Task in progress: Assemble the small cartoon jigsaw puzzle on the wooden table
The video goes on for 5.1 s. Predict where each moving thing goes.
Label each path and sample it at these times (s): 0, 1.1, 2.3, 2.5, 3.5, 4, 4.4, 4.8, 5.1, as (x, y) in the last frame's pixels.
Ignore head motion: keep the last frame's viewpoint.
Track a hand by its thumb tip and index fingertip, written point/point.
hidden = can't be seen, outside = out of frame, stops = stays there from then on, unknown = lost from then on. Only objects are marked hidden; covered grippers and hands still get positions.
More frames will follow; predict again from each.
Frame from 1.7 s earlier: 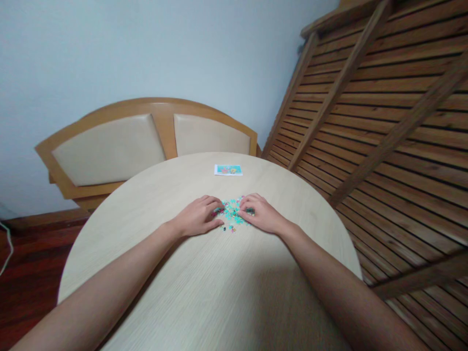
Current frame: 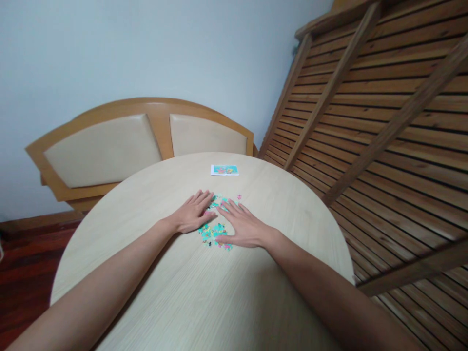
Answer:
pile of small colorful jigsaw pieces: (216, 224) (217, 227) (232, 213) (222, 212) (219, 195) (222, 198) (215, 191) (220, 192) (225, 189)
left hand: (215, 213)/(213, 195) (212, 218)/(205, 197) (204, 202)/(214, 200) (212, 217)/(214, 199) (212, 182)/(213, 180) (214, 194)/(214, 187) (206, 193)/(204, 186) (223, 206)/(209, 187) (229, 195)/(216, 182)
right hand: (215, 242)/(216, 209) (209, 215)/(205, 200) (199, 250)/(203, 220) (216, 243)/(223, 206) (211, 206)/(218, 184) (214, 215)/(222, 187) (207, 197)/(215, 181) (228, 188)/(229, 182) (226, 200)/(231, 186)

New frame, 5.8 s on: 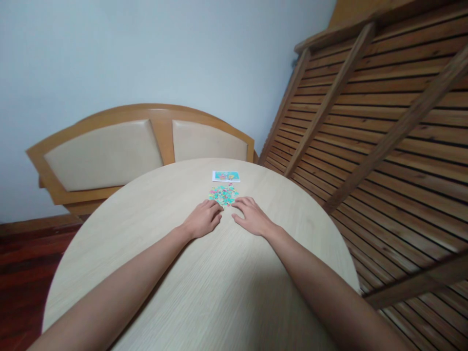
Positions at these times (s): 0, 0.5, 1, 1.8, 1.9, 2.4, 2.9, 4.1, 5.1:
jigsaw piece with dark and white markings: hidden hidden hidden (227, 216) (227, 216) (231, 217) (232, 217) (231, 223) (228, 227)
yellow and green jigsaw piece: hidden hidden hidden hidden hidden (204, 200) (220, 215) (216, 224) (223, 225)
left hand: (220, 216)/(223, 214) (218, 214)/(221, 210) (219, 216)/(224, 211) (208, 210)/(213, 194) (209, 210)/(212, 193) (203, 209)/(203, 196) (213, 221)/(217, 219) (218, 226)/(217, 227) (223, 222)/(223, 224)
right hand: (233, 214)/(230, 204) (230, 220)/(225, 205) (231, 220)/(227, 203) (230, 219)/(231, 221) (230, 219)/(229, 220) (239, 216)/(232, 221) (236, 223)/(230, 219) (233, 227)/(228, 222) (230, 229)/(226, 221)

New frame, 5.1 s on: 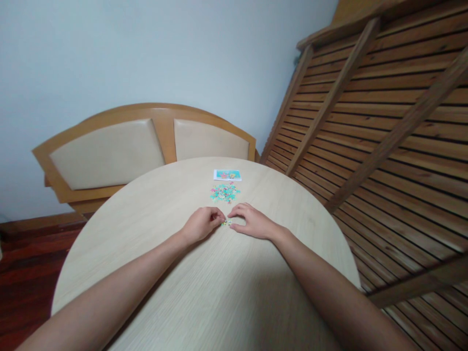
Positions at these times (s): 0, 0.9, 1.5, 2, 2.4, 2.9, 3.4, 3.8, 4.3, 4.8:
yellow and green jigsaw piece: (224, 222) (227, 221) (227, 214) (231, 211) (236, 220) (235, 222) (235, 224) (235, 224) hidden hidden
left hand: (224, 220)/(225, 222) (226, 219)/(228, 221) (227, 210)/(229, 213) (229, 214)/(229, 213) (223, 229)/(232, 228) (223, 233)/(233, 229) (223, 234)/(232, 229) (223, 234)/(232, 230) (224, 224)/(230, 223) (221, 212)/(220, 198)
right hand: (231, 227)/(227, 219) (231, 226)/(230, 219) (229, 222)/(230, 216) (232, 212)/(234, 213) (239, 219)/(236, 219) (238, 220)/(233, 221) (237, 221)/(233, 222) (233, 221)/(234, 223) (232, 224)/(235, 224) (232, 224)/(236, 223)

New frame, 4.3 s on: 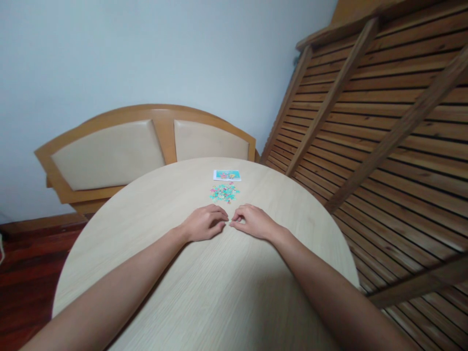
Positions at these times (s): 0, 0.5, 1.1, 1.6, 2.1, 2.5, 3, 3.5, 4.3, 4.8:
left hand: (223, 223)/(229, 223) (220, 212)/(219, 199) (217, 210)/(217, 202) (215, 208)/(217, 199) (231, 229)/(237, 214) (230, 227)/(234, 215) (215, 210)/(215, 207) (217, 210)/(217, 203) (214, 204)/(216, 197) (217, 204)/(221, 201)
right hand: (231, 224)/(234, 223) (231, 224)/(235, 223) (231, 224)/(235, 223) (241, 214)/(238, 216) (236, 211)/(236, 213) (235, 213)/(233, 211) stops

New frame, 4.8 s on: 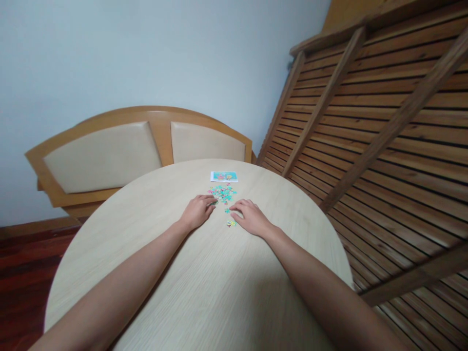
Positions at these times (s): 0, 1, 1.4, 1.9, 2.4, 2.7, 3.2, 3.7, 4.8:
turquoise jigsaw piece: (215, 204) (221, 220) (224, 223) (224, 224) (224, 223) (224, 223) (224, 224) (224, 224) hidden
left hand: (214, 206)/(217, 203) (225, 222)/(224, 219) (228, 225)/(226, 223) (225, 226)/(224, 227) (222, 225)/(226, 222) (225, 230)/(228, 227) (224, 230)/(228, 227) (225, 227)/(231, 220) (224, 230)/(231, 224)
right hand: (232, 214)/(229, 210) (234, 227)/(230, 222) (232, 226)/(231, 224) (231, 226)/(231, 224) (231, 219)/(225, 213) (234, 213)/(231, 210) (231, 213)/(225, 207) (236, 204)/(232, 193) (253, 216)/(242, 212)

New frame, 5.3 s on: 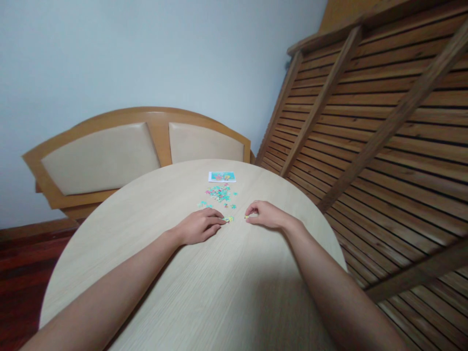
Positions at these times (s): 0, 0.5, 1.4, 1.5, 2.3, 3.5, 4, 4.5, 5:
yellow patterned jigsaw piece: (246, 216) (239, 221) (233, 227) (233, 227) (231, 224) stops
left hand: (220, 227)/(228, 226) (220, 226)/(228, 224) (220, 227)/(229, 225) (220, 228)/(228, 225) (221, 228)/(230, 226) (229, 242)/(231, 227) (230, 243)/(231, 228) (231, 239)/(230, 228) (229, 232)/(231, 226)
right hand: (248, 220)/(246, 217) (244, 225)/(237, 221) (237, 231)/(235, 226) (236, 232)/(233, 226) (231, 227)/(231, 223) (235, 226)/(232, 223) (234, 227)/(230, 225) (234, 217)/(231, 219) (220, 202)/(219, 192)

